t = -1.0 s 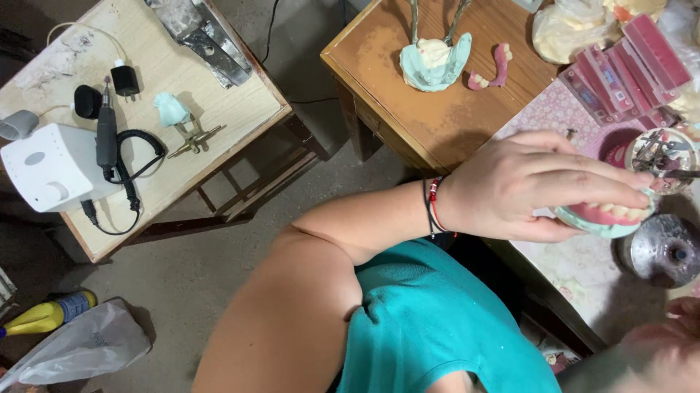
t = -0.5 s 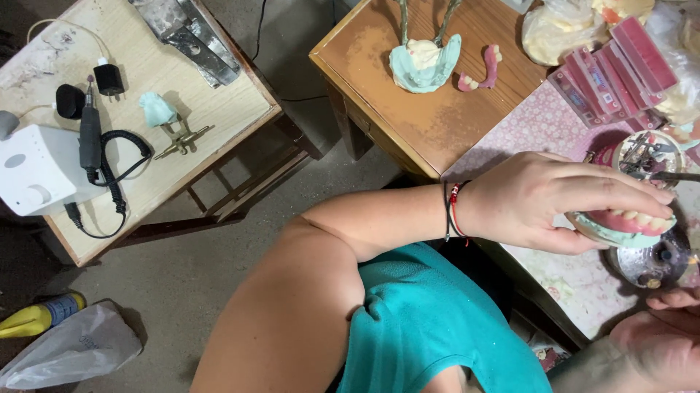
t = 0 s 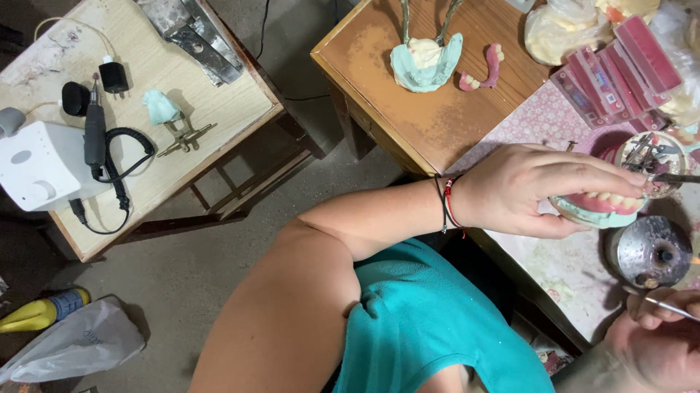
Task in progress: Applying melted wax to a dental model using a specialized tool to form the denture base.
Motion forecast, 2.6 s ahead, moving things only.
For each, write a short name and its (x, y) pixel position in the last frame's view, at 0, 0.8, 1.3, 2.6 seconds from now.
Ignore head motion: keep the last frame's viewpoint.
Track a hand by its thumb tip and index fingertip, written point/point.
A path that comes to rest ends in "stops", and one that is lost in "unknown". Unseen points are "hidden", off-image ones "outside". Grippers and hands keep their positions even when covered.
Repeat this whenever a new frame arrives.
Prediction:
metal wax tool: (667, 307) (669, 312) hidden (686, 295)
right hand: outside/(677, 318) outside/(676, 317) outside/(690, 305) outside/(682, 311)

